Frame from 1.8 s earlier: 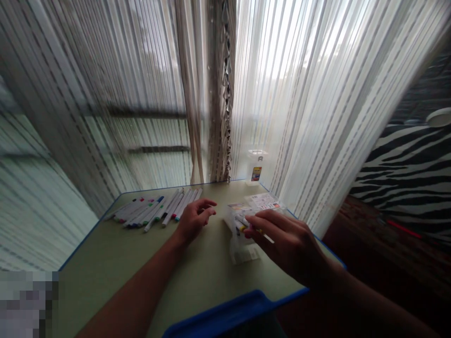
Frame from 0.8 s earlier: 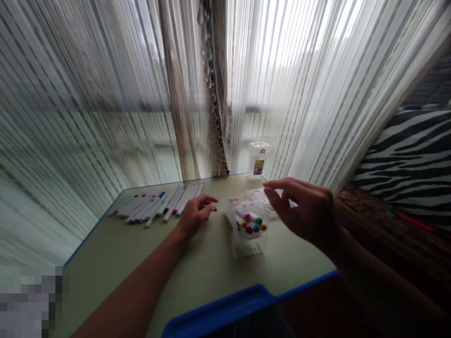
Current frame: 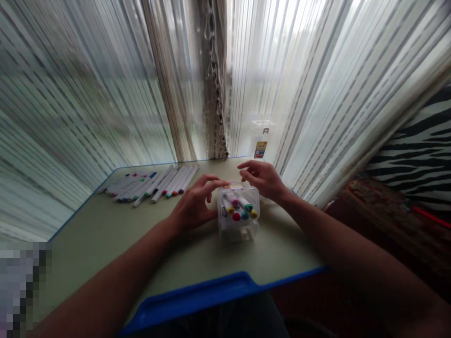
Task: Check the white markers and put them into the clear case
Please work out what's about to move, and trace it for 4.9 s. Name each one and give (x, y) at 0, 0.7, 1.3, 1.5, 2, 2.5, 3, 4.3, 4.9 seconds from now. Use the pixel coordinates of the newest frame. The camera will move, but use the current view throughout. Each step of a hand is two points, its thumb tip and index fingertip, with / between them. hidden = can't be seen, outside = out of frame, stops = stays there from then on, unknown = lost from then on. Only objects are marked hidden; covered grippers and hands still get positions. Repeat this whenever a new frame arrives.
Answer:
clear plastic case with markers: (237, 208) (228, 195) (219, 179) (215, 177) (219, 177) (221, 181) (232, 180) (206, 177) (214, 189)
left hand: (227, 210)/(229, 184) (217, 199)/(217, 179) (206, 189)/(204, 170) (205, 188)/(201, 169) (206, 189)/(204, 170) (212, 194)/(211, 175) (233, 202)/(219, 180) (229, 199)/(185, 153) (210, 190)/(206, 159)
right hand: (240, 172)/(237, 170) (242, 175)/(243, 186) (256, 177)/(251, 196) (256, 182)/(246, 195) (247, 190)/(247, 188) (242, 174)/(238, 173) (250, 155)/(242, 166) (210, 176)/(217, 149) (242, 167)/(225, 155)

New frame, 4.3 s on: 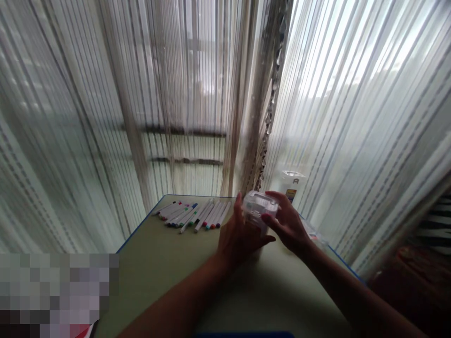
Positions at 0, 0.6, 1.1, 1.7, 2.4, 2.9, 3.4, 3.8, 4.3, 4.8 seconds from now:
clear plastic case with markers: (259, 217) (270, 229) stops
left hand: (273, 240)/(238, 193) (262, 228)/(260, 202) (261, 226)/(262, 206) (261, 226)/(261, 206) (263, 226)/(261, 206) (265, 221)/(260, 206) stops
right hand: (262, 216)/(265, 194) (295, 214)/(274, 200) (289, 212)/(273, 201) (287, 211)/(274, 201) (289, 213)/(274, 203) (288, 218)/(276, 201) (269, 234)/(276, 195) stops

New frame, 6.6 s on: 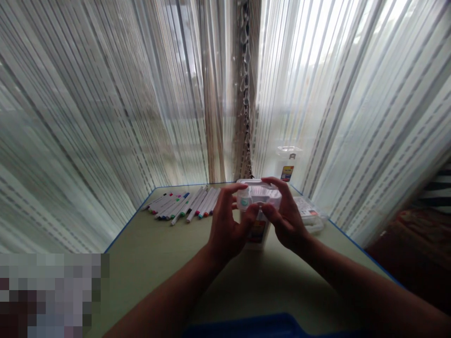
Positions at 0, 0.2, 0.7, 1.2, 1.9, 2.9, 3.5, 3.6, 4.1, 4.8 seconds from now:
clear plastic case with markers: (258, 212) (258, 214) (258, 213) (258, 216) (259, 215) (261, 225) (258, 223) (258, 222) (256, 205) (250, 195)
left hand: (256, 208)/(247, 189) (255, 210)/(247, 189) (258, 216)/(248, 190) (260, 209)/(251, 193) (262, 214)/(249, 187) (263, 220)/(256, 193) (264, 226)/(254, 191) (263, 226)/(249, 186) (256, 224)/(251, 204) (253, 216)/(248, 200)
right hand: (263, 205)/(263, 184) (262, 206)/(263, 183) (265, 209)/(264, 180) (265, 206)/(264, 184) (267, 207)/(264, 181) (267, 216)/(260, 193) (267, 217)/(260, 191) (267, 216)/(260, 190) (262, 208)/(265, 172) (259, 209)/(251, 201)

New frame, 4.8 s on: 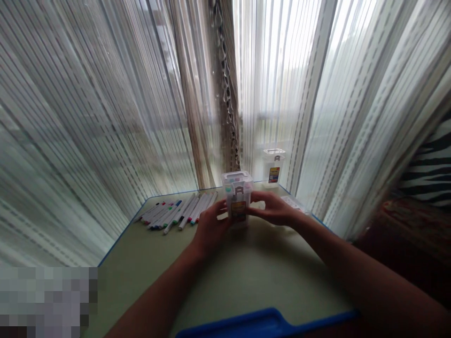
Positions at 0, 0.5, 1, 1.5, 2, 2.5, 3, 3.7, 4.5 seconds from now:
clear plastic case with markers: (237, 199) (240, 182) (249, 173) (255, 171) (253, 171) stops
left hand: (240, 219)/(236, 203) (242, 202)/(238, 191) (253, 189)/(248, 181) unknown
right hand: (246, 212)/(239, 204) (246, 196)/(241, 196) (255, 185)/(251, 185) (260, 183)/(258, 190) (259, 181)/(258, 187) (259, 182)/(258, 186) (260, 183)/(258, 181) (261, 184)/(258, 183) (260, 185)/(257, 186)

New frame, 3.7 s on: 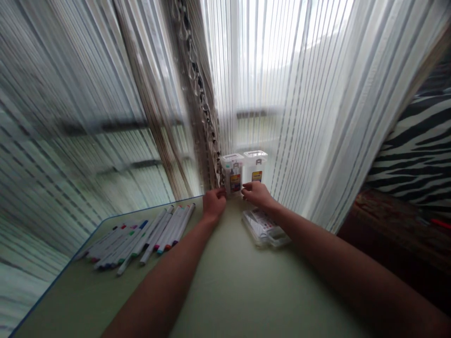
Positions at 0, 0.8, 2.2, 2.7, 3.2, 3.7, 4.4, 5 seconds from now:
left hand: (222, 197)/(227, 190) (225, 198)/(231, 190) (222, 201)/(226, 188) (221, 201)/(225, 189) (221, 200)/(225, 189) (222, 201)/(226, 189) (220, 197)/(226, 190) (231, 200)/(231, 209)
right hand: (243, 191)/(240, 189) (243, 192)/(240, 193) (244, 191)/(240, 188) (244, 191)/(240, 186) (248, 183)/(245, 184) (245, 188)/(242, 183) (251, 180)/(248, 183) (250, 183)/(263, 173)

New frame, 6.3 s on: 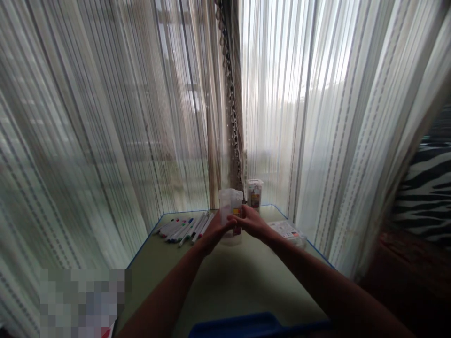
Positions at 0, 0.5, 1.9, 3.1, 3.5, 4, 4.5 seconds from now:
empty clear plastic case: (231, 215) (237, 230) (238, 233) (238, 238) (237, 240) (236, 235) (237, 234)
left hand: (238, 221)/(236, 210) (237, 243)/(240, 224) (237, 247)/(242, 225) (241, 229)/(243, 222) (242, 226)/(241, 222) (241, 227)/(237, 223) (241, 228)/(237, 224)
right hand: (227, 217)/(234, 216) (245, 216)/(246, 199) (244, 216)/(245, 210) (241, 222)/(241, 208) (247, 219)/(240, 208) (244, 225)/(240, 208) (245, 225)/(241, 209)

